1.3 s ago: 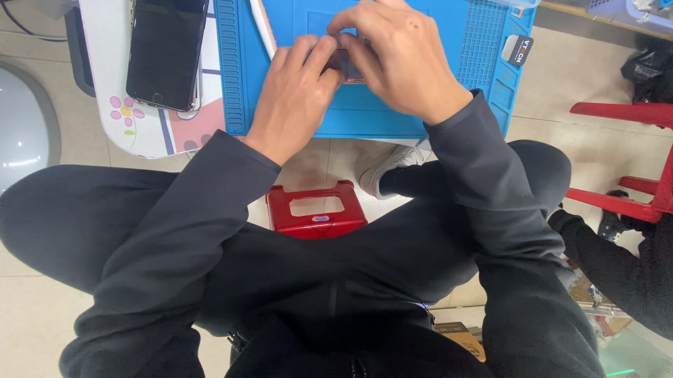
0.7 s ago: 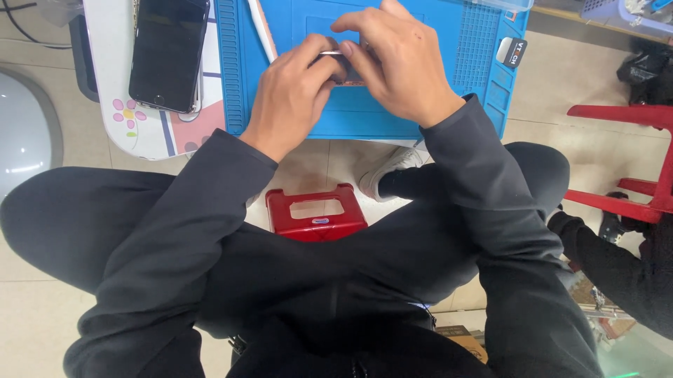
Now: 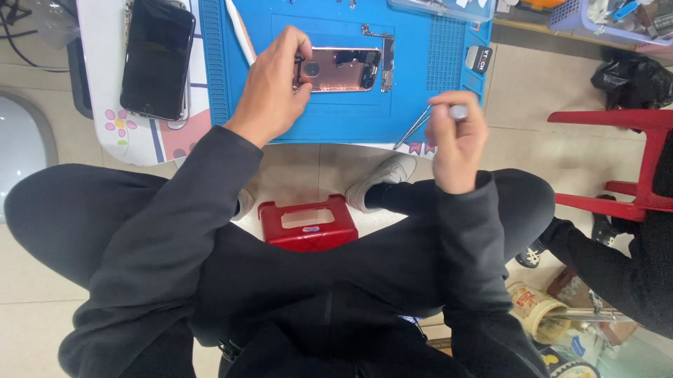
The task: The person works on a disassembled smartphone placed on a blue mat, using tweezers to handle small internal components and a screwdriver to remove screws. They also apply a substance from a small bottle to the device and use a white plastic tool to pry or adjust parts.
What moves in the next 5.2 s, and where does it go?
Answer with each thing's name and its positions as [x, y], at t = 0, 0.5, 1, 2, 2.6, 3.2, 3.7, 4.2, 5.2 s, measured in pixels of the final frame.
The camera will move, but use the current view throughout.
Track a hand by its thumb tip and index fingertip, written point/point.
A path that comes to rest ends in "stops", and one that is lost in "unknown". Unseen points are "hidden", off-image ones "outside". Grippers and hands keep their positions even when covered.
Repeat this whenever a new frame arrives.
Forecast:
rose-gold phone housing: [336, 69] [379, 76] [398, 84] [371, 81] [376, 78] [384, 75] [373, 89] [367, 95] [322, 72]
silver precision screwdriver: [457, 111] [379, 140] [389, 147] [374, 126] [359, 129] [363, 128] [359, 136] [353, 139] outside
left hand: [303, 84]/[304, 62] [347, 94]/[355, 64] [358, 103]/[374, 60] [338, 92]/[369, 59] [329, 98]/[362, 52] [332, 100]/[353, 60] [327, 107]/[352, 68] [318, 105]/[349, 63] [291, 102]/[292, 58]
right hand: [441, 105]/[432, 107] [387, 104]/[362, 105] [383, 107]/[372, 112] [344, 109]/[343, 108] [343, 99]/[339, 101] [351, 102]/[345, 100] [344, 117]/[338, 113] [336, 119]/[337, 117] outside

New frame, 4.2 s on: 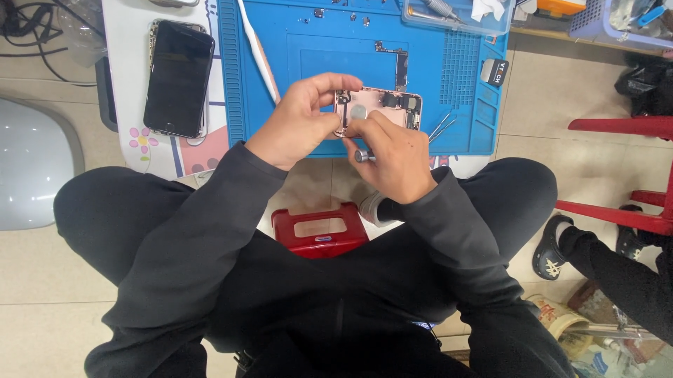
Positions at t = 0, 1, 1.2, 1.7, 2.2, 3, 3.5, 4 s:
rose-gold phone housing: [377, 112] [334, 89] [344, 98] [355, 105] stops
silver precision screwdriver: [364, 155] outside outside outside outside outside [587, 289] [489, 1]
left hand: [330, 122]/[360, 80] [303, 118]/[304, 76] [308, 122]/[316, 89] [318, 115]/[333, 79] [314, 112]/[331, 95] [314, 115]/[330, 97] [317, 112]/[332, 93] [319, 112]/[330, 90]
right hand: [347, 136]/[348, 134] outside outside outside outside outside [641, 246]/outside outside

